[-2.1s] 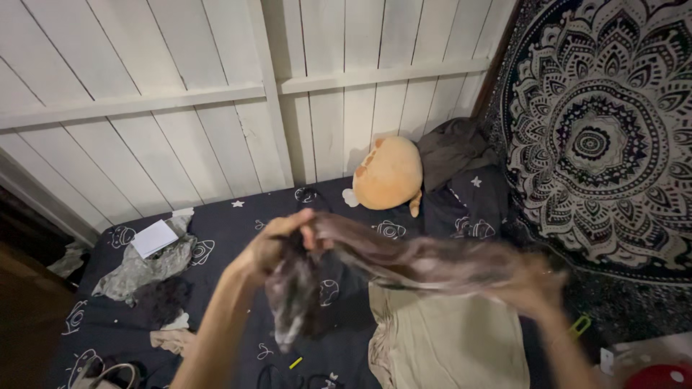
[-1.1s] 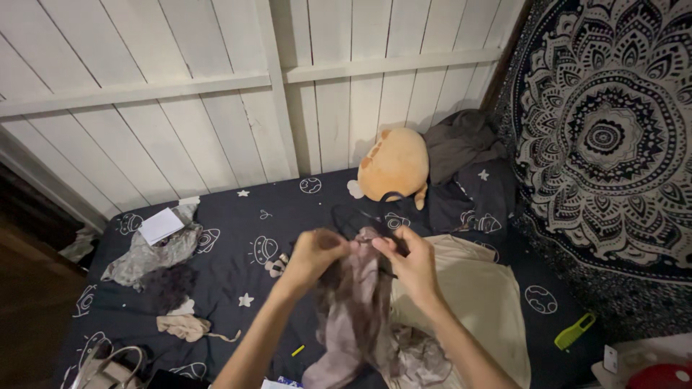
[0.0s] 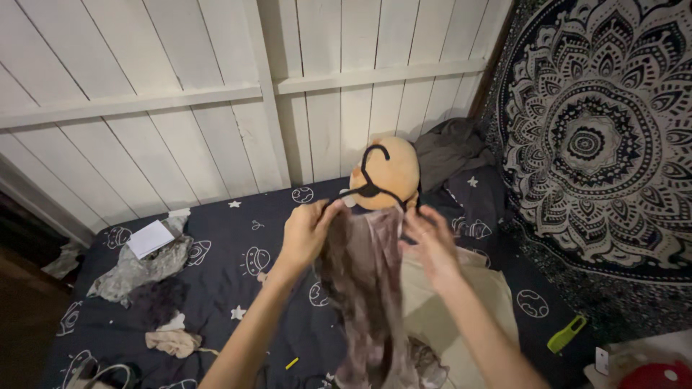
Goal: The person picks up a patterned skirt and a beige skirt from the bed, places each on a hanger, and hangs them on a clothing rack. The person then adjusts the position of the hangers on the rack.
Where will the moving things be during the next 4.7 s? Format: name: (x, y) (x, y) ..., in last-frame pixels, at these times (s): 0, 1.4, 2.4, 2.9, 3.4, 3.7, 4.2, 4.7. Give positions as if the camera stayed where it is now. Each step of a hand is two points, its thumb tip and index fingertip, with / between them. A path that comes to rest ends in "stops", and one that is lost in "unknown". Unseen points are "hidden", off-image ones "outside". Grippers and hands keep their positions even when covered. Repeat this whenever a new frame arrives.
mauve patterned skirt: (365, 286) (346, 256) (369, 252) (367, 220) (343, 229) (346, 217) (360, 229) (371, 243)
black plastic hanger: (370, 190) (345, 144) (354, 141) (366, 108) (351, 106) (347, 87) (360, 95) (371, 120)
left hand: (338, 203)/(335, 212) (302, 162)/(316, 169) (313, 148)/(315, 163) (325, 132)/(341, 145) (307, 118)/(321, 139) (300, 98)/(318, 111) (311, 92)/(323, 112) (328, 129)/(331, 137)
right hand: (413, 216)/(421, 209) (363, 235)/(399, 204) (398, 240)/(397, 223) (332, 200)/(340, 190) (345, 311)/(346, 292) (403, 167)/(414, 162) (411, 165)/(407, 150) (420, 177)/(406, 166)

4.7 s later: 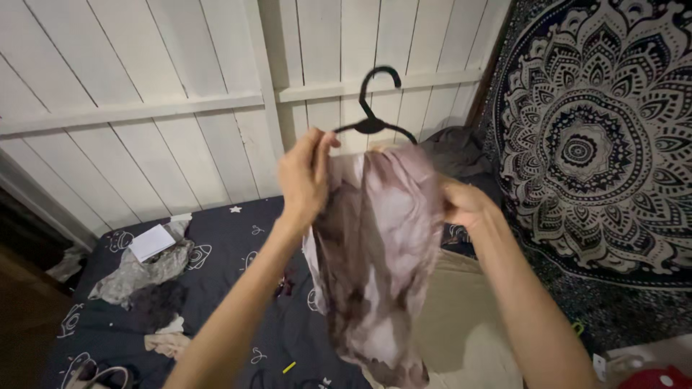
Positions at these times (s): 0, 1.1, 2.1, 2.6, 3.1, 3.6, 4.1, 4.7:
mauve patterned skirt: (373, 249) (361, 250) outside hidden hidden hidden hidden hidden
black plastic hanger: (370, 125) (364, 139) outside hidden hidden hidden hidden hidden
left hand: (328, 135)/(331, 143) (320, 154)/(330, 172) outside unknown
right hand: (421, 182)/(407, 171) (417, 175)/(431, 144) outside unknown

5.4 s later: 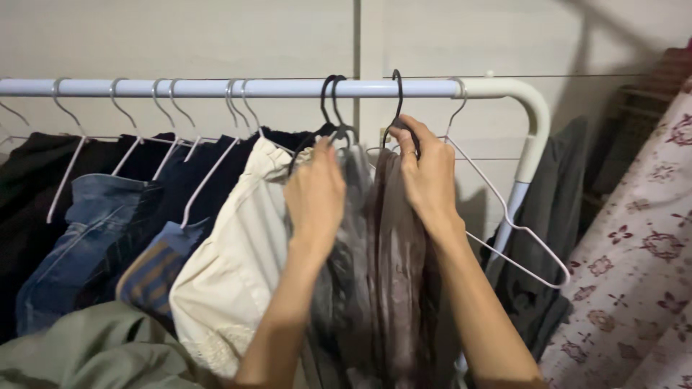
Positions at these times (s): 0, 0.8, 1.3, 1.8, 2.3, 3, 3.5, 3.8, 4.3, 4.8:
left hand: (330, 155)/(325, 144) outside unknown

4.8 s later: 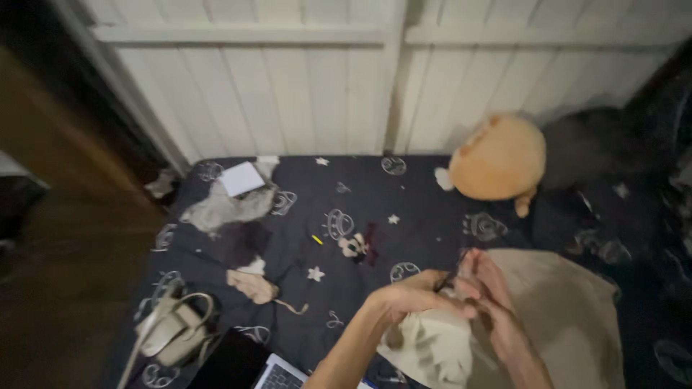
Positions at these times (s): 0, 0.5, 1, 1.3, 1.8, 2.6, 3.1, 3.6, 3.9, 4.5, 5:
light beige skirt: (432, 340) outside outside outside outside outside (376, 387) outside outside (371, 371) outside
black plastic hanger: (446, 283) (328, 178) (391, 224) (384, 270) (373, 256) (348, 224) (344, 245) (365, 297) (326, 264) (315, 258) (377, 288)
left hand: (466, 313)/(468, 295) (310, 205)/(318, 188) (400, 326)/(398, 286) (369, 288)/(354, 267) (333, 297)/(334, 288) (393, 275)/(391, 261) (376, 287)/(372, 285) (378, 303)/(388, 300) (373, 288)/(374, 283) (339, 263)/(360, 271) (400, 356)/(401, 339)
right hand: (475, 294)/(470, 260) (430, 388)/(427, 369) (416, 285)/(394, 261) (418, 311)/(442, 285) (439, 323)/(438, 307) (428, 275)/(391, 305) (408, 252)/(381, 257) (374, 348)/(372, 308) (390, 310)/(387, 272) (456, 249)/(463, 209) (435, 320)/(416, 261)

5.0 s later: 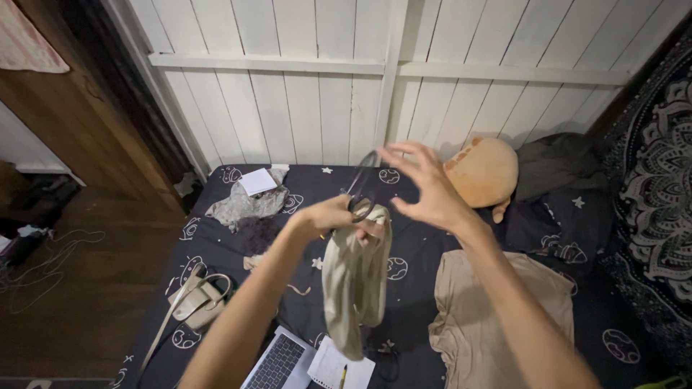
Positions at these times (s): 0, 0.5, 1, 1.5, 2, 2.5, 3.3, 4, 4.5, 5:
light beige skirt: (355, 276) (345, 275) (352, 262) (372, 246) (369, 242) (376, 245) (384, 238) (396, 246) (407, 252) (427, 243)
black plastic hanger: (361, 194) (365, 208) (377, 219) (399, 182) (404, 172) (411, 157) (426, 151) (426, 187) (427, 189) (442, 193)
left hand: (376, 234)/(378, 230) (369, 220)/(366, 226) (372, 223)/(371, 195) (390, 190)/(383, 165) (405, 176)/(385, 156) (401, 158)/(401, 160) (417, 152)/(416, 152) (414, 183)/(414, 193) (416, 188)/(414, 194) (430, 199)/(434, 203)
right hand: (395, 199)/(379, 150) (387, 212)/(369, 199) (392, 208)/(390, 201) (409, 169)/(415, 152) (420, 170)/(419, 107) (408, 167)/(402, 158) (425, 148)/(436, 119) (443, 159)/(423, 147) (472, 160)/(467, 135) (478, 143)/(476, 130)

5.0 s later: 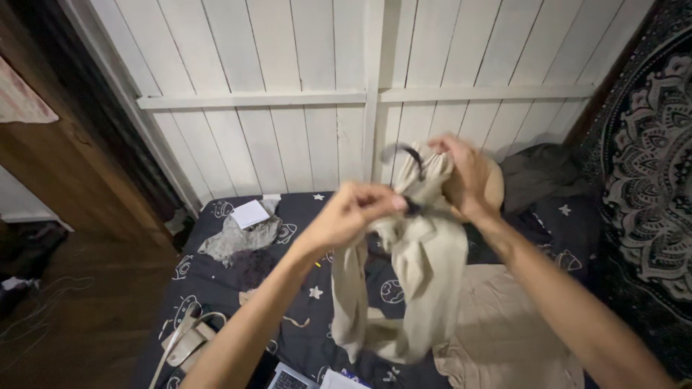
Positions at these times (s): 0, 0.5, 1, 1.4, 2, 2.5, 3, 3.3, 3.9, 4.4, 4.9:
light beige skirt: (405, 254) (383, 270) (377, 265) (410, 253) (392, 279) (376, 233) (380, 240) (381, 258) (346, 252) (354, 281) (358, 254)
black plastic hanger: (411, 205) (394, 203) (399, 189) (389, 220) (377, 208) (353, 173) (375, 169) (380, 181) (363, 162) (377, 196) (384, 217)
left hand: (401, 212)/(406, 216) (386, 204)/(388, 213) (391, 192)/(392, 200) (379, 218)/(378, 232) (365, 202)/(361, 215) (343, 177)/(349, 186) (363, 168)/(366, 183) (371, 176)/(366, 196) (350, 161)/(354, 172) (357, 222)/(363, 176) (346, 155)/(339, 153)
right hand: (437, 157)/(433, 146) (439, 223)/(430, 223) (459, 167)/(443, 170) (505, 166)/(506, 157) (437, 236)/(422, 227) (447, 206)/(437, 206) (413, 227)/(404, 207) (425, 210)/(418, 208) (448, 256)/(445, 260) (389, 196)/(384, 209) (387, 208)/(393, 200)

